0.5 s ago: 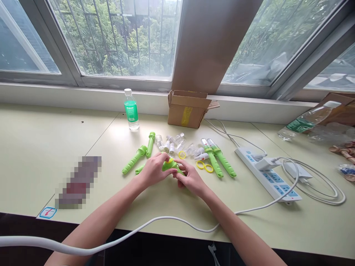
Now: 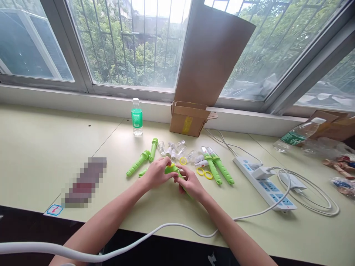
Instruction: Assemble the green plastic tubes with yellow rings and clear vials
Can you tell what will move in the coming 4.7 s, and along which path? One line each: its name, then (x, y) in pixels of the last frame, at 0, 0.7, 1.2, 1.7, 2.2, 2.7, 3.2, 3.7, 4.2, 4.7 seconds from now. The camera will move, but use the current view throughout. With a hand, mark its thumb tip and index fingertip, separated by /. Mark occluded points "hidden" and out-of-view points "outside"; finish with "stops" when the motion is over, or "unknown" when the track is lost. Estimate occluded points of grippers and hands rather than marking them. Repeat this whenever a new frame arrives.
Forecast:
green plastic tube: (181, 179) (183, 181) (181, 174) (180, 174) (181, 175) (182, 176) (182, 175) (182, 171) stops
left hand: (177, 174)/(170, 168) (177, 174)/(171, 169) (176, 172)/(169, 165) (178, 170)/(171, 164) (177, 172)/(172, 164) (175, 172)/(171, 164) (175, 172)/(172, 164) (177, 171)/(173, 161) (177, 168)/(169, 163) (176, 168)/(169, 162)
right hand: (175, 178)/(173, 166) (176, 177)/(177, 171) (176, 174)/(174, 174) (178, 173)/(175, 174) (179, 172)/(175, 174) (177, 176)/(178, 173) (179, 174)/(177, 178) stops

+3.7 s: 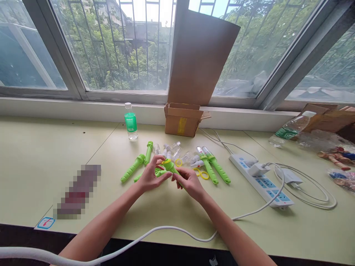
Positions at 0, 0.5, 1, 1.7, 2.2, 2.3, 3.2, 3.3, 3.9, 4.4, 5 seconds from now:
right hand: (173, 175)/(170, 177) (172, 175)/(171, 178) (173, 174)/(170, 178) (171, 176)/(169, 170) (173, 176)/(169, 173) (173, 176)/(169, 174) (174, 172)/(173, 180) (175, 172)/(173, 180) (172, 176)/(174, 172) (174, 172)/(169, 173) (174, 174)/(172, 172)

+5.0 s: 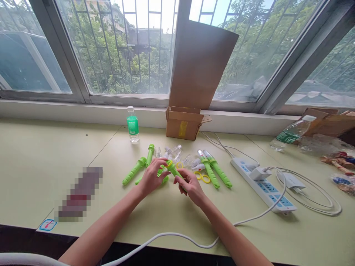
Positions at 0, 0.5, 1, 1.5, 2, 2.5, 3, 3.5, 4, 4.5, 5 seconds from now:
right hand: (176, 177)/(173, 174) (174, 179)/(174, 175) (175, 177)/(172, 180) (176, 176)/(173, 181) (176, 176)/(174, 182) (173, 179)/(173, 173) (176, 176)/(173, 173) (175, 178)/(172, 179) (175, 176)/(172, 179) (176, 175)/(173, 178) (176, 177)/(174, 175)

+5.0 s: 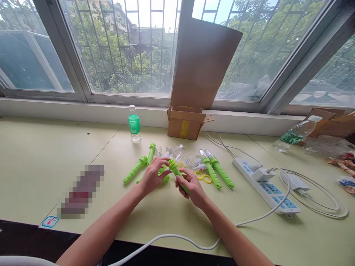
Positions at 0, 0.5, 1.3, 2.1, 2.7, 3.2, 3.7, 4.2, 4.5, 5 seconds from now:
right hand: (177, 176)/(175, 174) (178, 175)/(176, 180) (177, 175)/(176, 183) (176, 176)/(175, 182) (175, 178)/(177, 179) (178, 175)/(179, 183) (176, 175)/(178, 184) (175, 177)/(177, 174) (178, 176)/(175, 177) (173, 178)/(174, 176)

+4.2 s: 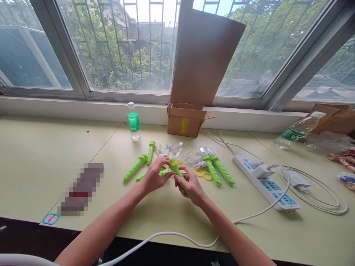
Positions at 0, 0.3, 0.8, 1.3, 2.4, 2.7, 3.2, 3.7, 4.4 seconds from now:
yellow ring: (174, 165) (174, 164) (172, 163) (173, 164) (174, 166) (180, 161) (178, 165) (180, 169) (170, 167)
clear vial: hidden hidden hidden hidden hidden hidden hidden (164, 157) (154, 156)
left hand: (173, 173)/(171, 167) (169, 169)/(169, 168) (170, 168)/(168, 166) (172, 171)/(169, 168) (172, 171)/(169, 171) (170, 170)/(169, 167) (172, 175)/(174, 167) (170, 171)/(175, 167) (158, 158)/(150, 151)

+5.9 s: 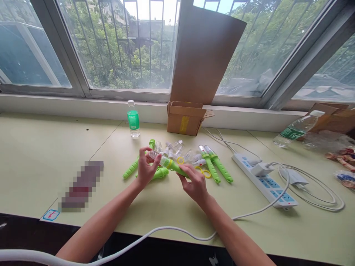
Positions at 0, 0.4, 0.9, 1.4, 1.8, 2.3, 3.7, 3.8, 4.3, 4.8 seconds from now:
green plastic tube: (177, 168) (176, 168) (175, 170) (175, 171) (175, 173) (175, 171) (176, 170) (177, 170) (177, 179) (176, 171)
left hand: (162, 157)/(153, 152) (162, 156)/(151, 151) (161, 155)/(153, 150) (162, 156)/(154, 150) (163, 158)/(156, 151) (163, 157)/(155, 151) (163, 155)/(165, 155) stops
right hand: (180, 173)/(176, 169) (178, 174)/(174, 167) (177, 174)/(174, 172) (173, 176)/(177, 170) (172, 178)/(175, 173) (174, 175)/(175, 174) (174, 172)/(174, 178) (175, 173)/(174, 170) (175, 173)/(176, 183) (175, 174)/(174, 168)

